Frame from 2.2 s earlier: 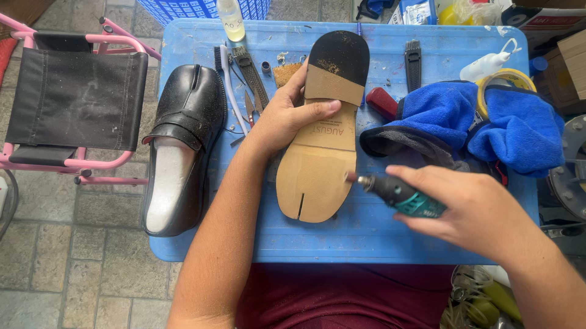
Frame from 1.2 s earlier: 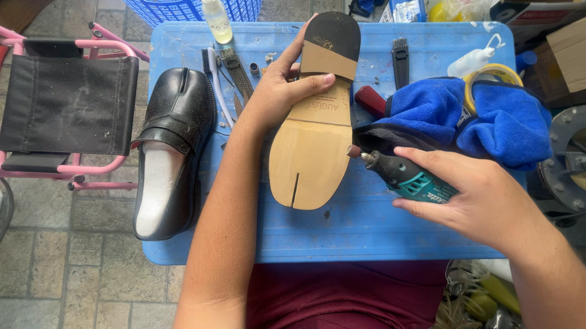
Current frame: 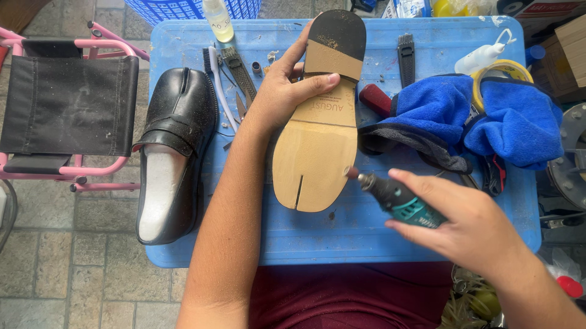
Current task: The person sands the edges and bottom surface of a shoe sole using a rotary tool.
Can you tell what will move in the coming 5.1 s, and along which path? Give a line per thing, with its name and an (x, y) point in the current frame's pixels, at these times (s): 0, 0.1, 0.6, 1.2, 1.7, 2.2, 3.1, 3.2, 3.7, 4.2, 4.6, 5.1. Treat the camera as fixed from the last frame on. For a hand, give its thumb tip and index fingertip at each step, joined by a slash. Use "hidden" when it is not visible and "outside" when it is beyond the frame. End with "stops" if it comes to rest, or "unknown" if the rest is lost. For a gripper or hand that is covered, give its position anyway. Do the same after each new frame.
teal and black rotary tool: (412, 207) (413, 203) (410, 209) (407, 213) (408, 211) (413, 208) (414, 216) (415, 208) (414, 192) (415, 186) (398, 219) (416, 171)
right hand: (393, 229)/(398, 173) (393, 226)/(398, 169) (392, 230)/(395, 174) (389, 235)/(389, 176) (390, 230)/(394, 176) (396, 228)/(400, 173) (395, 237)/(396, 179) (400, 230)/(401, 174) (399, 213)/(403, 159) (398, 211)/(402, 153) (382, 241)/(373, 186) (402, 196)/(403, 139)

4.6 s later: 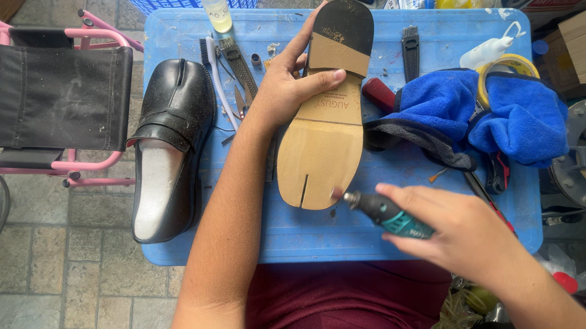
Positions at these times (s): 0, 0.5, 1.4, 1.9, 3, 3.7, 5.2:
black split-toe loafer with tan sole: (327, 107) (328, 107) (327, 108) (327, 108) (329, 107) (327, 108) (369, 123)
teal and black rotary tool: (402, 219) (423, 171) (417, 171) (417, 179) (416, 183) (493, 128) (453, 117)
left hand: (342, 80)/(320, 10) (344, 82)/(323, 8) (348, 84)/(328, 7) (348, 84)/(327, 6) (346, 83)/(326, 8) (339, 95)/outside (347, 105)/(330, 32)
right hand: (385, 241)/(377, 185) (407, 196)/(410, 137) (403, 196)/(393, 137) (403, 202)/(400, 146) (407, 206)/(399, 150) (498, 118)/(473, 98) (506, 90)/(432, 74)

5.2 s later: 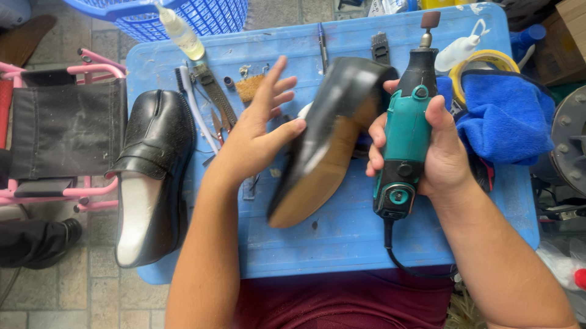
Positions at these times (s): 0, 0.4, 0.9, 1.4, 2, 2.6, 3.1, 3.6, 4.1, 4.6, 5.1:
black split-toe loafer with tan sole: (330, 139) (336, 143) (311, 147) (294, 122) (301, 125) stops
teal and black rotary tool: (407, 128) (450, 130) (454, 135) (429, 140) (387, 195) (383, 197) (386, 195) (374, 221) (366, 234) (365, 237) (368, 239)
left hand: (303, 125)/(282, 56) (354, 161)/(326, 81) (330, 148)/(288, 62) (296, 103)/(278, 49) (312, 102)/(293, 41) (315, 107)/(294, 43) (313, 106)/(293, 41) (313, 106)/(294, 43) (313, 104)/(294, 41) stops
right hand: (447, 100)/(387, 85) (517, 111)/(436, 94) (485, 150)/(435, 101) (447, 161)/(398, 101) (380, 225)/(377, 161) (372, 225)/(370, 163) (373, 221)/(373, 159) (369, 247)/(356, 187) (360, 257)/(346, 203) (363, 258)/(344, 203) (365, 259)/(347, 205)

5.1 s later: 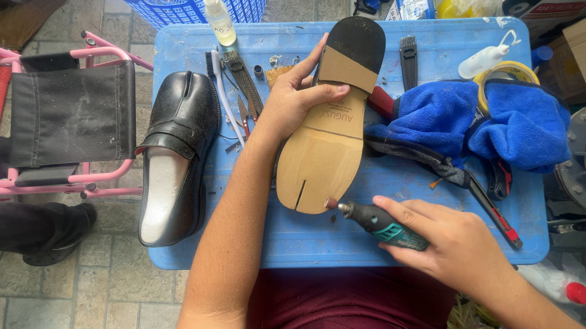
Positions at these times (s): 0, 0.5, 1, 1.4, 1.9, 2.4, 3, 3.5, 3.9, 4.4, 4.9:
teal and black rotary tool: (393, 230) (391, 232) (416, 184) (385, 235) (407, 214) (413, 206) (413, 215) (408, 230) (399, 237) (415, 212) (414, 215)
right hand: (387, 250)/(374, 196) (387, 252)/(372, 198) (404, 208)/(406, 147) (381, 255)/(364, 203) (396, 235)/(393, 181) (406, 227)/(403, 174) (406, 233)/(404, 181) (404, 247)/(397, 197) (396, 256)/(380, 205) (408, 232)/(403, 180) (409, 233)/(404, 184)

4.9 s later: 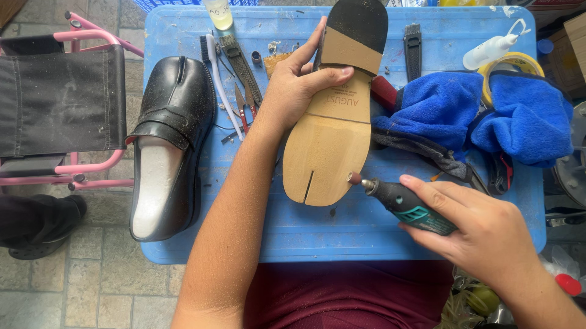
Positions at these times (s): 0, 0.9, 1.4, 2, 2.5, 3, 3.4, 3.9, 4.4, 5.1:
teal and black rotary tool: (416, 209) (411, 217) (418, 181) (387, 224) (389, 222) (397, 213) (418, 183) (406, 199) (417, 181) (418, 177)
left hand: (349, 76)/(323, 17) (349, 80)/(326, 15) (356, 90)/(333, 20) stops
right hand: (409, 227)/(407, 178) (401, 234)/(399, 185) (407, 205)/(411, 145) (384, 245)/(370, 193) (385, 241)/(373, 190) (392, 232)/(387, 180) (407, 207)/(415, 148) (394, 221)/(397, 167) (406, 204)/(412, 148) (405, 201)/(415, 143)

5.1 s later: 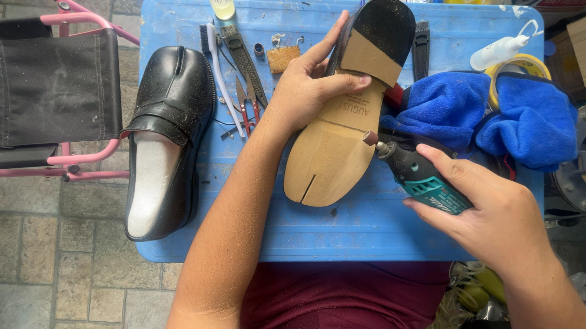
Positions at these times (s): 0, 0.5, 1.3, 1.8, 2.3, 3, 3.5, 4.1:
black split-toe loafer with tan sole: (347, 104) (347, 108) (349, 106) (338, 94) stops
teal and black rotary tool: (426, 182) (418, 186) (415, 192) (426, 220) (419, 203) (408, 219) (402, 223) (411, 220)
left hand: (363, 88)/(342, 12) (365, 89)/(347, 13) (366, 88)/(345, 15) (340, 59)/(304, 0) (347, 67)/(312, 3) (348, 68)/(316, 5) stops
right hand: (411, 206)/(423, 147) (407, 210)/(415, 152) (401, 214)/(408, 158) (416, 237)/(421, 188) (414, 219)/(410, 172) (404, 235)/(394, 191) (398, 238)/(389, 194) (402, 233)/(397, 190)

